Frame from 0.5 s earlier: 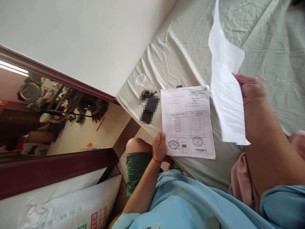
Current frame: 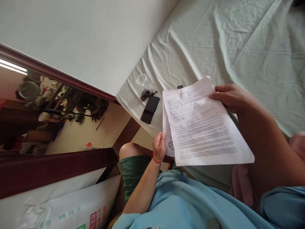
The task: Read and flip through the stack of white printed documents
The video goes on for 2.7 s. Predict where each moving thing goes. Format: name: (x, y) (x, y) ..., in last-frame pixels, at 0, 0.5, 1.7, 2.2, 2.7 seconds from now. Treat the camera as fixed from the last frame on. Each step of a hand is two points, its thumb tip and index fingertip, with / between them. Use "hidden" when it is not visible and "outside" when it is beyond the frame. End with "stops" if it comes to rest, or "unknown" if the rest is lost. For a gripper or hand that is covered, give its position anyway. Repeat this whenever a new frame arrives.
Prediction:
single white printed sheet: (200, 124) hidden (189, 120) stops

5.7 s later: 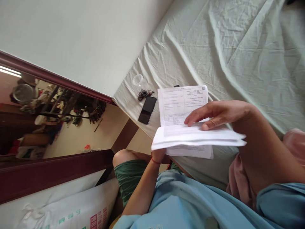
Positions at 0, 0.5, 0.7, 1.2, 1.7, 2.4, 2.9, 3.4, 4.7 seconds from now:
stack of white printed documents: (185, 123) (185, 124) (186, 125) (185, 123) (184, 121) (186, 122) (186, 122) (186, 122) (201, 144)
single white printed sheet: (198, 142) (191, 132) (189, 129) (185, 123) (184, 121) (184, 121) (185, 121) (184, 121) (200, 144)
right hand: (203, 129)/(188, 126) (201, 127)/(192, 127) (196, 97)/(198, 99) (204, 94)/(205, 87) (204, 88)/(207, 92) (205, 96)/(208, 96) (205, 97)/(209, 96) (206, 96)/(210, 96) (190, 101)/(188, 104)

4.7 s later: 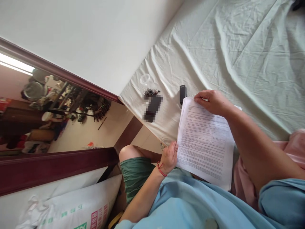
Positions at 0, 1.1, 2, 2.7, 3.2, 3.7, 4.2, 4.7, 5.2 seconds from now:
stack of white printed documents: (206, 141) (206, 144) (208, 144) (209, 144) (210, 144) (210, 145) (209, 146) (210, 146) (205, 143)
single white printed sheet: (205, 141) (206, 144) (208, 144) (209, 144) (210, 144) (210, 145) (209, 146) (210, 146) (205, 143)
left hand: (178, 144)/(179, 148) (182, 118)/(181, 125) (184, 117)/(183, 124) (187, 117)/(185, 125) (188, 116)/(186, 124) (188, 116)/(185, 125) (188, 116)/(186, 123) (189, 117)/(187, 124) (186, 116)/(184, 119)
right hand: (197, 100)/(194, 103) (189, 103)/(190, 105) (190, 101)/(189, 105) (190, 101)/(188, 104) (190, 101)/(188, 105) (189, 104)/(185, 108) (191, 104)/(189, 110) (192, 106)/(192, 112) (194, 104)/(193, 109)

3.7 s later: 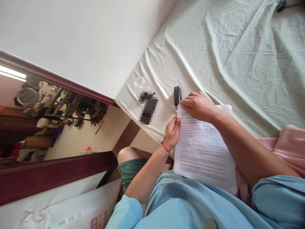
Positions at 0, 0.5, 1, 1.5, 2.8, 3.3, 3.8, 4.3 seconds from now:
stack of white printed documents: (204, 145) (204, 146) (204, 146) (200, 143) (199, 141) (200, 137) (202, 135) (203, 135)
single white printed sheet: (204, 145) (204, 146) (204, 146) (200, 143) (199, 141) (200, 137) (202, 135) (203, 135)
left hand: (181, 117)/(179, 126) (181, 117)/(181, 124) (183, 118)/(182, 125) (181, 117)/(179, 120) (181, 114)/(179, 116) stops
right hand: (182, 105)/(179, 109) (185, 105)/(184, 111) (186, 107)/(187, 113) (188, 105)/(187, 110) (185, 107)/(180, 109) (186, 101)/(177, 99) (189, 106)/(175, 104) (188, 106)/(174, 104)

